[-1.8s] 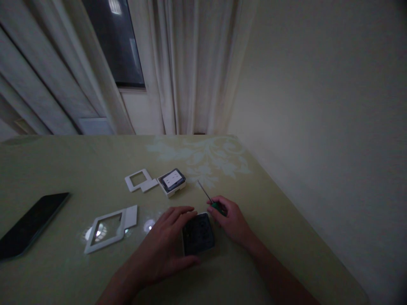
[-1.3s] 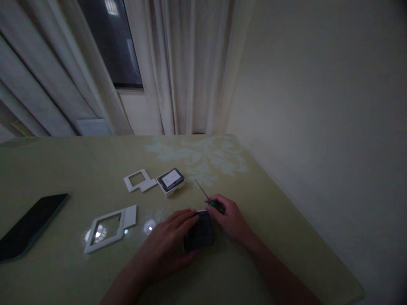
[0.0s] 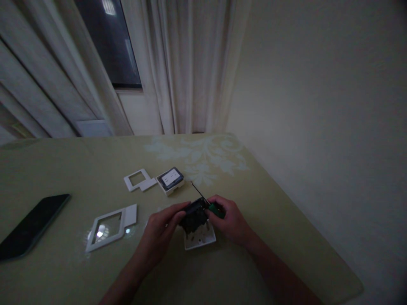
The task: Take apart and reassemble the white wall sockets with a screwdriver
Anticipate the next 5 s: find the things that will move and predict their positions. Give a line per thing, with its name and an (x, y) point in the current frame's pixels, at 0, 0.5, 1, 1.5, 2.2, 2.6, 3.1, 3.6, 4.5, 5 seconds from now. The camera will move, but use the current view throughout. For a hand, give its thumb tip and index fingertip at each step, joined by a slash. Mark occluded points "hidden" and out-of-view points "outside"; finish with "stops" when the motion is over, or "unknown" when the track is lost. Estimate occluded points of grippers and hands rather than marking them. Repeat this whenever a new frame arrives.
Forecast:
green-handled screwdriver: (210, 205) (214, 205) (219, 200) (223, 199) (217, 209) (214, 213) (214, 217) (214, 215) (221, 203) (216, 197)
dark grey socket module: (194, 214) (198, 213) (202, 206) (205, 206) (198, 218) (197, 222) (199, 223) (200, 226) (200, 224) (193, 211)
white socket back box: (200, 235) (200, 235) (199, 231) (201, 243) (200, 230) (199, 228) (201, 226) (201, 228) (201, 225) (195, 212)
left hand: (185, 211)/(190, 205) (183, 216)/(189, 210) (188, 220)/(184, 193) (197, 260)/(188, 195) (194, 245)/(184, 191) (193, 244)/(190, 198) (193, 242)/(193, 202) (196, 243)/(196, 211) (194, 243)/(195, 208) (190, 227)/(187, 197)
right hand: (206, 212)/(203, 208) (210, 214)/(206, 208) (211, 205)/(210, 203) (216, 204)/(215, 202) (213, 214)/(208, 214) (211, 217)/(206, 218) (213, 223)/(210, 222) (209, 251)/(200, 209) (224, 203)/(210, 200) (218, 194)/(227, 182)

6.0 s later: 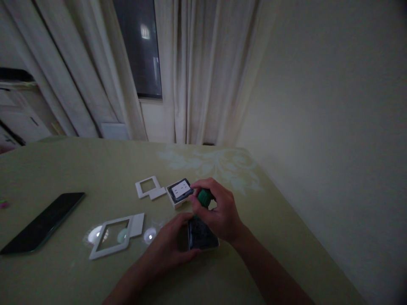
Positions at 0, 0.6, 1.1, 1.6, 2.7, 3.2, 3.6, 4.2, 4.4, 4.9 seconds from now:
green-handled screwdriver: (203, 200) (202, 202) (203, 201) (204, 201) (195, 207) (194, 212) (199, 206) (196, 208) stops
right hand: (192, 197)/(191, 189) (192, 198)/(190, 192) (192, 198)/(191, 191) (193, 197)/(193, 190) (185, 214)/(180, 195) (197, 209)/(180, 195) (189, 208)/(187, 188) (201, 209)/(190, 176) (195, 209)/(181, 190) (196, 208)/(183, 182)

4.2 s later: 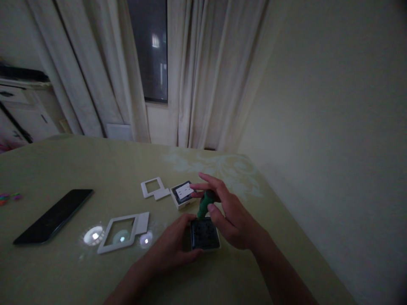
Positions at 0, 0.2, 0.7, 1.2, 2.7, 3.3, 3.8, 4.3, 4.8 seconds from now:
green-handled screwdriver: (204, 207) (200, 206) (201, 207) (202, 207) (208, 214) (207, 216) (203, 214) stops
left hand: (198, 251)/(199, 221) (198, 251)/(199, 220) (200, 251)/(199, 222) (199, 250)/(199, 222) (202, 254)/(200, 220) (203, 255)/(201, 230) (203, 253)/(203, 228) stops
right hand: (208, 209)/(200, 177) (203, 208)/(191, 190) (204, 208)/(194, 183) (196, 216)/(190, 193) (213, 215)/(195, 198) (200, 229)/(195, 206) (199, 220)/(189, 202) (206, 215)/(191, 196) (200, 217)/(190, 192)

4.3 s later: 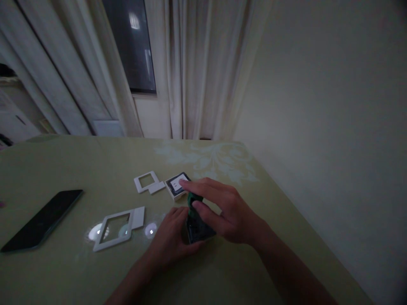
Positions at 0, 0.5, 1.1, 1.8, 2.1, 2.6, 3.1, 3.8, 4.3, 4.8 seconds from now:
green-handled screwdriver: (192, 205) (191, 202) (212, 190) (200, 192) (199, 191) (198, 190) (198, 194) (197, 194) (197, 194) (194, 197)
dark grey socket module: (200, 228) (201, 227) (201, 220) stops
left hand: (201, 239)/(200, 217) (201, 239)/(200, 214) (197, 234)/(192, 221) (198, 234)/(192, 221) (198, 234)/(194, 216) (199, 236)/(195, 203) stops
right hand: (196, 205)/(178, 187) (191, 207)/(177, 183) (210, 183)/(206, 163) (196, 192)/(192, 172) (195, 191)/(192, 171) (198, 188)/(194, 172) (196, 189)/(191, 173) (195, 190)/(190, 174) (190, 196)/(190, 181) (196, 193)/(185, 186)

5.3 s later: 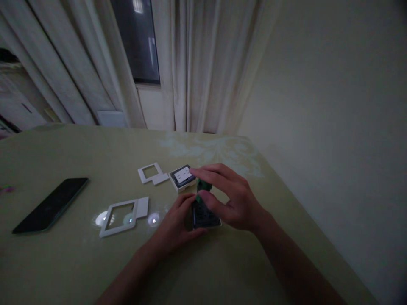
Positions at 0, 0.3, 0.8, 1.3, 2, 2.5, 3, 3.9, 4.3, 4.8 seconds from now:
green-handled screwdriver: (202, 191) (202, 191) (202, 190) (203, 188) (204, 189) (206, 193) (203, 197) (203, 191) (204, 196) (212, 194)
left hand: (204, 228)/(203, 197) (204, 227)/(203, 200) (206, 227)/(203, 198) (206, 228)/(203, 200) (206, 226)/(204, 202) (205, 226)/(203, 203) (205, 225)/(203, 207) (206, 226)/(203, 201) stops
right hand: (203, 191)/(190, 174) (199, 194)/(189, 172) (197, 192)/(191, 173) (198, 188)/(190, 169) (201, 192)/(188, 178) (196, 198)/(190, 182) (199, 204)/(187, 177) (203, 194)/(193, 169) (198, 199)/(190, 176) (202, 188)/(197, 169)

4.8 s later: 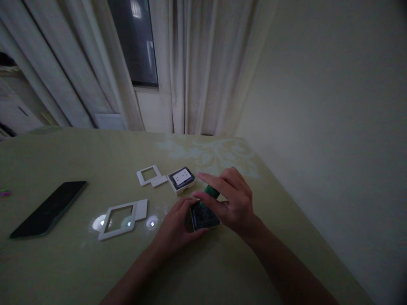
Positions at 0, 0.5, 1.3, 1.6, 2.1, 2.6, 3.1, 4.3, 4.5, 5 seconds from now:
green-handled screwdriver: (209, 195) (200, 197) (200, 196) (200, 191) (203, 193) (198, 196) (196, 206) (203, 205) (199, 206) (209, 200)
dark grey socket module: (205, 216) (205, 217) (203, 217) (204, 215) (204, 216) (205, 217) (208, 227) (206, 232) (206, 232) (208, 229)
white socket back box: (205, 218) (205, 218) (204, 219) (205, 217) (205, 217) (206, 218) (209, 229) (207, 234) (207, 234) (209, 231)
left hand: (204, 227)/(201, 203) (204, 227)/(201, 203) (204, 227)/(201, 206) (204, 227)/(200, 203) (204, 228)/(201, 201) (204, 228)/(202, 203) (207, 239)/(207, 215) (207, 248)/(208, 214) (207, 249)/(209, 218) (205, 251)/(208, 215)
right hand: (200, 190)/(195, 171) (200, 193)/(189, 177) (197, 200)/(184, 176) (197, 192)/(189, 175) (199, 194)/(190, 174) (196, 198)/(185, 180) (196, 210)/(186, 193) (195, 205)/(192, 193) (197, 207)/(184, 186) (209, 182)/(211, 177)

